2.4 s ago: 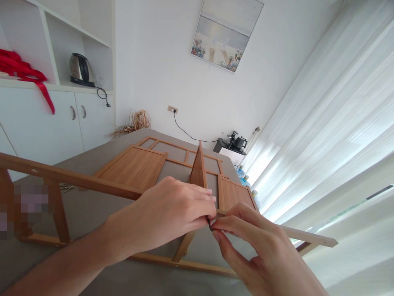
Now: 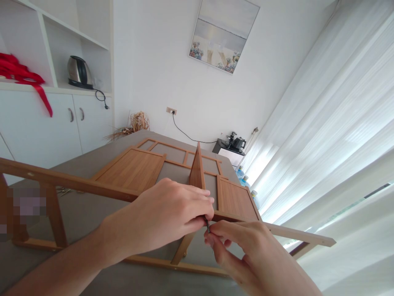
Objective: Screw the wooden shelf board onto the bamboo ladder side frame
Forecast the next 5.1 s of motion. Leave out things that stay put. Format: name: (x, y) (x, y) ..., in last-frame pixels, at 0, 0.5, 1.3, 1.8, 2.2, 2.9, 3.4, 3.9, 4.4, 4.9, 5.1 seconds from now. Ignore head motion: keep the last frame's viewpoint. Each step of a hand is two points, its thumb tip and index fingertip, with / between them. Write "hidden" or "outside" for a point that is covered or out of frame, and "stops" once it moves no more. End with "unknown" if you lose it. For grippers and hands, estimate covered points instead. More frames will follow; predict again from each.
small metal hex key: (208, 229) (213, 235) (210, 232) (209, 232) (211, 229) (214, 234) (205, 236) (208, 239) (212, 236) stops
right hand: (216, 237)/(219, 259) (221, 241)/(211, 245) (220, 238)/(203, 237) (220, 237)/(202, 233) (222, 234)/(209, 234) (222, 235)/(211, 239) (213, 236)/(209, 240) (221, 247)/(212, 253) (220, 238)/(209, 240) (219, 236)/(206, 237) (220, 235)/(206, 237)

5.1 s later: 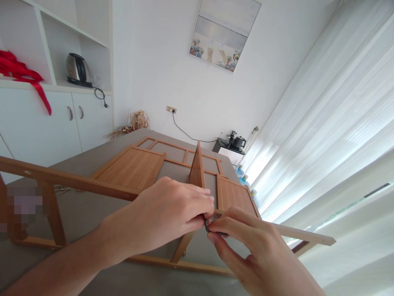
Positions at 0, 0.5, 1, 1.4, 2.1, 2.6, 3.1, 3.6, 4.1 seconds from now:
right hand: (220, 234)/(206, 236) (220, 234)/(206, 239) (219, 233)/(207, 242) (218, 232)/(207, 241) (221, 231)/(209, 232) (219, 232)/(209, 240) (215, 235)/(207, 244) (215, 243)/(208, 251) (222, 240)/(216, 248)

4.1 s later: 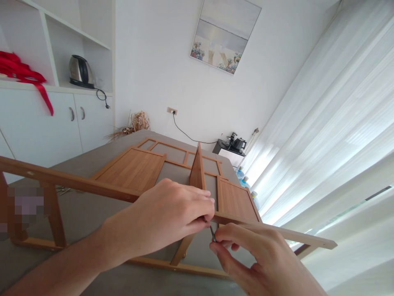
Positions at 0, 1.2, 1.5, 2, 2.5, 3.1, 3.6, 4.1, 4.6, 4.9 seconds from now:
right hand: (223, 243)/(217, 251) (220, 237)/(210, 240) (222, 236)/(211, 241) (222, 234)/(209, 235) (220, 234)/(210, 235) (219, 233)/(209, 237) (221, 233)/(209, 232) (222, 234)/(213, 230) (221, 233)/(213, 227) (222, 231)/(217, 231)

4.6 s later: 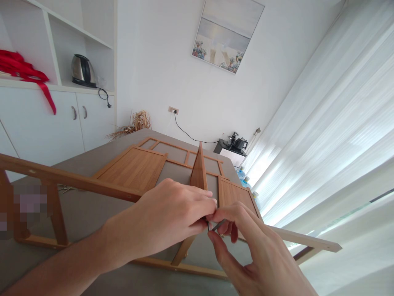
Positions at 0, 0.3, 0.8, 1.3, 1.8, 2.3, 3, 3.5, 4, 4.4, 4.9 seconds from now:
small metal hex key: (215, 229) (216, 229) (208, 231) (207, 239) (208, 236) (213, 232) (213, 237) (209, 232) (213, 234) (221, 236) (210, 232)
right hand: (224, 234)/(216, 228) (224, 232)/(219, 232) (216, 235)/(223, 263) (216, 235)/(223, 265) (218, 245)/(218, 267) (226, 240)/(220, 256) (220, 239)/(207, 241) (220, 238)/(208, 245) (220, 235)/(213, 247) (224, 235)/(217, 246) (219, 236)/(212, 244)

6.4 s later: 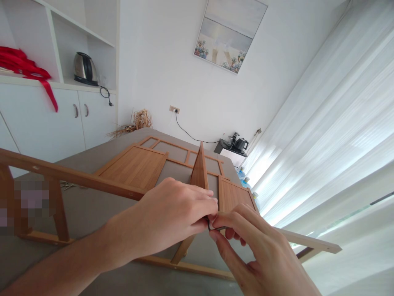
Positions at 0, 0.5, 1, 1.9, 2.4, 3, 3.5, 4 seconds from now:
small metal hex key: (215, 229) (217, 228) (219, 232) (205, 231) (221, 234) (213, 232) (216, 228) (205, 236)
left hand: (210, 218)/(204, 222) (202, 215)/(206, 224) stops
right hand: (222, 230)/(214, 233) (225, 230)/(216, 225) (228, 234)/(228, 243) (210, 239)/(213, 260) (227, 249)/(226, 265) (227, 236)/(218, 245) (227, 233)/(223, 235) (215, 237)/(219, 266)

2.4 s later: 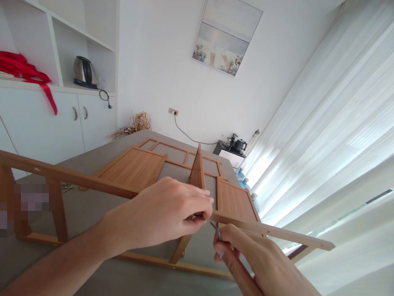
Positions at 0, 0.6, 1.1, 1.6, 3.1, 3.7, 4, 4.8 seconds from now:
small metal hex key: (217, 231) (209, 230) (212, 226) (202, 234) (206, 231) (207, 229) stops
right hand: (222, 245)/(222, 261) (222, 233)/(214, 242) (222, 230)/(219, 233) (210, 234)/(215, 262) (219, 235)/(208, 242) (219, 231)/(212, 237) (218, 230)/(213, 238) (217, 230)/(210, 233)

